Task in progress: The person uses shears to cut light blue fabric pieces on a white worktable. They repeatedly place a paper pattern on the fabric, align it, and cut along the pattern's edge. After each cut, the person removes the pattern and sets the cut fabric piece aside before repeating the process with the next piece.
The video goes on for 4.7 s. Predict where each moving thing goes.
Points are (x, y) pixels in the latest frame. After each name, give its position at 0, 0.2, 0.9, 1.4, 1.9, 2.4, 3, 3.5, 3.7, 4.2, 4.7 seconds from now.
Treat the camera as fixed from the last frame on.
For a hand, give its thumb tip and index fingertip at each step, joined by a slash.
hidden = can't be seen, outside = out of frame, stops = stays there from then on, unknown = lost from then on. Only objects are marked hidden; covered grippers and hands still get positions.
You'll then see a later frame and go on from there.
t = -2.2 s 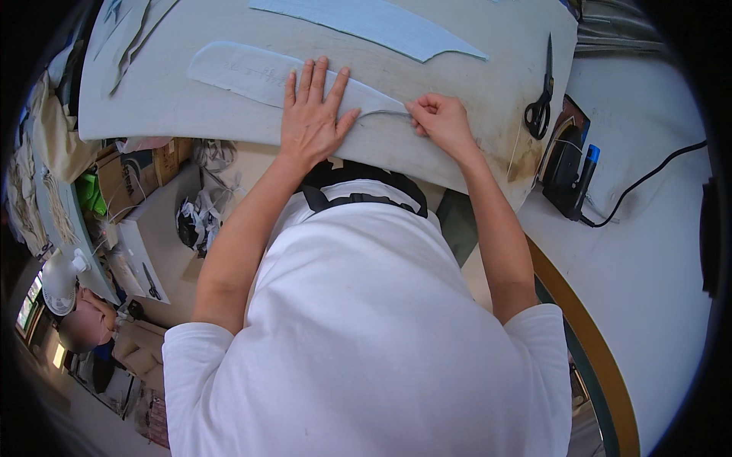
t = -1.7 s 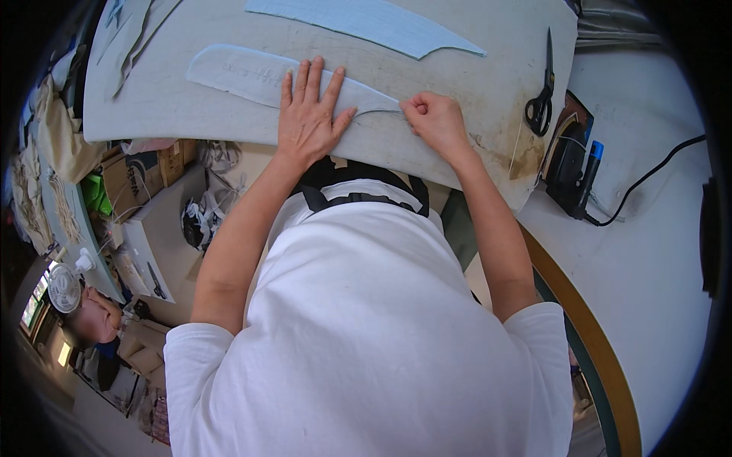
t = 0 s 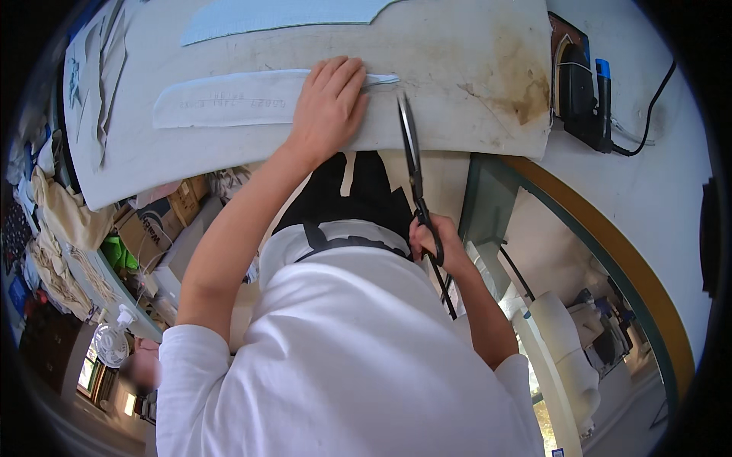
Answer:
black tailor's shears: (417, 189) (398, 178) (382, 169) (387, 153) (475, 200) (502, 217) (524, 184) (521, 174) (525, 93) (498, 50) (498, 50)
small light blue fabric scrap: (391, 79) (391, 79) (391, 79) (392, 64) (505, 133) hidden hidden hidden hidden hidden hidden
left hand: (363, 98)/(367, 70) (365, 115)/(364, 73) (368, 116)/(370, 77) (366, 115)/(367, 75) (363, 114)/(364, 74) (360, 114)/(363, 74) (360, 113)/(364, 73) (362, 115)/(365, 75) (361, 115)/(365, 75) (364, 116)/(365, 75) (355, 123)/(335, 79)
right hand: (411, 222)/(415, 235) (392, 214)/(399, 233) (370, 203)/(377, 222) (367, 179)/(378, 207) (435, 199)/(419, 215) (468, 202)/(450, 213) (498, 181)/(477, 196) (475, 172)/(463, 193) (474, 100)/(477, 121) (541, 172)/(544, 168) (565, 107)/(583, 93)

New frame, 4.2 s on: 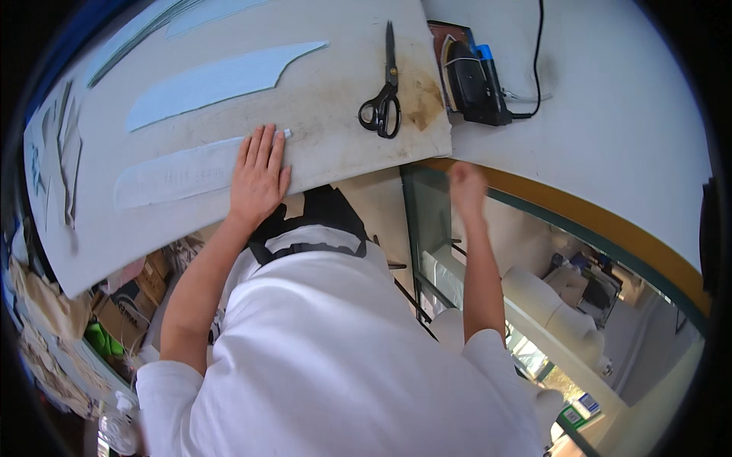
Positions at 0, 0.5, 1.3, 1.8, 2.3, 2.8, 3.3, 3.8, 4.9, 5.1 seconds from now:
black tailor's shears: (388, 91) (388, 91) (388, 91) (388, 91) (388, 91) (388, 91) (388, 91) (388, 91) (386, 64) (393, 64)
white paper pattern: (208, 168) (208, 168) (208, 168) (203, 165) (198, 163) (191, 166) (188, 163) (188, 162) (209, 158) (209, 158)
light blue fabric piece: (206, 146) (206, 146) (206, 146) (205, 139) (195, 145) (193, 140) (189, 138) (189, 146) (211, 140) (211, 140)
left hand: (287, 167)/(281, 132) (281, 174)/(257, 141) (226, 180)/(192, 184) unknown
right hand: (458, 169)/(460, 165) (460, 104)/(474, 86) (312, 121)/(310, 115) (274, 132)/(281, 126) (278, 132)/(285, 127) (282, 128)/(290, 123) (282, 126)/(289, 123) (286, 133)/(293, 128) (396, 91)/(406, 71) (408, 86)/(411, 82)

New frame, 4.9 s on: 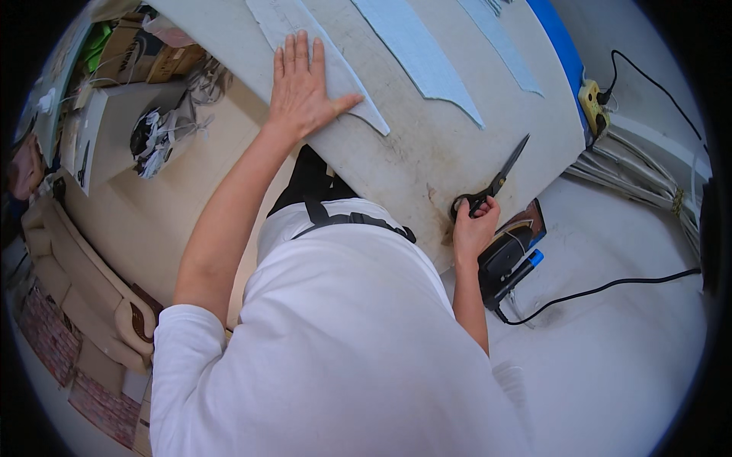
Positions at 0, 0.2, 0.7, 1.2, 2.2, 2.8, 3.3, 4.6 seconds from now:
black tailor's shears: (493, 186) (495, 191) (424, 206) (424, 196) (420, 188) (416, 180) (414, 177) (402, 161)
left hand: (357, 92)/(316, 37) (352, 96)/(325, 54) (367, 109)/(343, 70) unknown
right hand: (465, 201)/(487, 199) (475, 209)/(479, 208) (424, 248)/(430, 256) (421, 229)/(432, 238) (416, 224)/(432, 233) (412, 219)/(430, 229) (412, 213)/(432, 227) (402, 204)/(421, 220)

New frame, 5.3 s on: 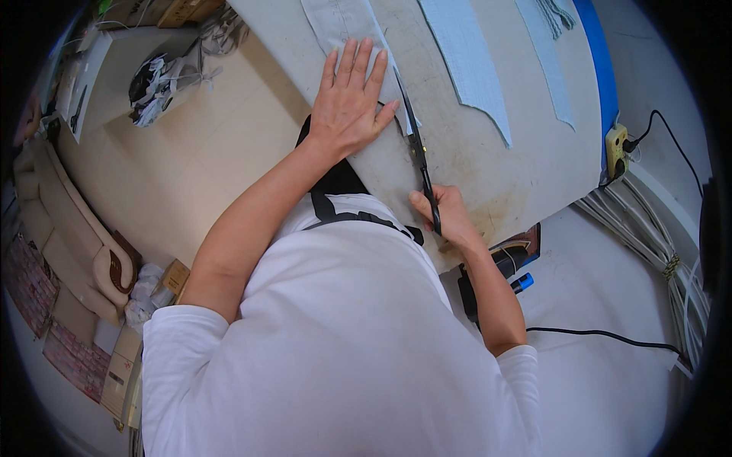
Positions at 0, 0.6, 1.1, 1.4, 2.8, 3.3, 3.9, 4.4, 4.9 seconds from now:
black tailor's shears: (419, 152) (417, 142) (419, 145) (419, 146) (417, 134) (417, 134) (413, 125) (408, 108) (405, 98)
left hand: (396, 102)/(383, 54) (395, 102)/(379, 53) (393, 94)/(379, 55) (385, 55)/(371, 16) (364, 28)/outside stops
right hand: (407, 195)/(423, 214) (403, 182)/(420, 202) (406, 185)/(423, 207) (407, 183)/(423, 205) (403, 175)/(420, 195) (404, 173)/(424, 194) (399, 166)/(419, 188) (395, 151)/(414, 175) (392, 142)/(411, 166)

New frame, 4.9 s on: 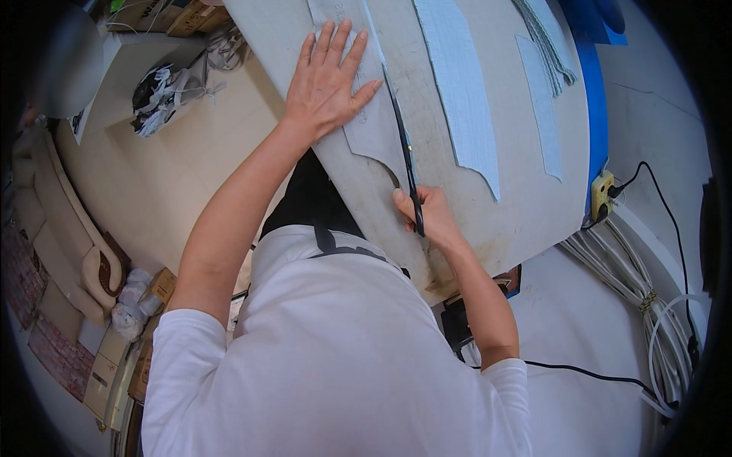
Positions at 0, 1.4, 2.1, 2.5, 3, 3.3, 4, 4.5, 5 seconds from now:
black tailor's shears: (406, 152) (399, 127) (407, 132) (407, 132) (407, 135) (402, 131) (399, 123) (396, 111) (395, 100)
right hand: (391, 194)/(406, 215) (384, 168)/(400, 194) (390, 173)/(403, 195) (391, 173)/(403, 196) (390, 176)/(405, 198) (387, 173)/(403, 196) (383, 164)/(399, 190) (378, 153)/(398, 180) (376, 140)/(394, 169)

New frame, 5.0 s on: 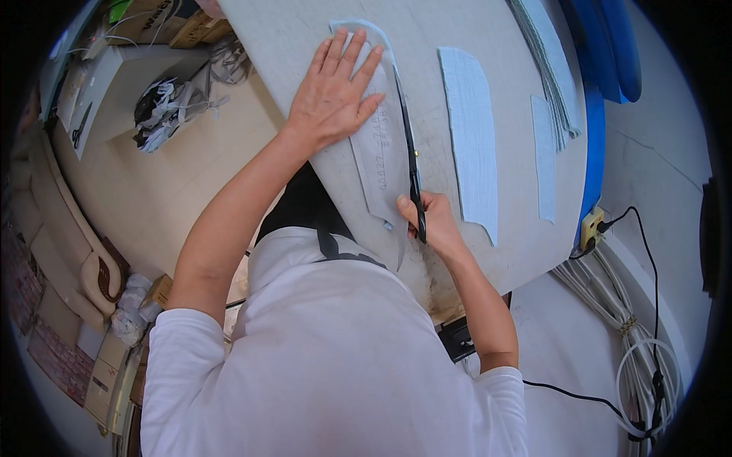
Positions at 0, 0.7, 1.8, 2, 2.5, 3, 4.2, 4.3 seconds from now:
black tailor's shears: (412, 155) (411, 145) (410, 134) (413, 125) (424, 123) (428, 116) (452, 86) (452, 84)
right hand: (394, 198)/(407, 220) (395, 186)/(409, 211) (398, 176)/(414, 202) (403, 164)/(421, 191) (417, 166)/(438, 189) (427, 158)/(450, 181) (471, 129)/(498, 142) (472, 129)/(501, 139)

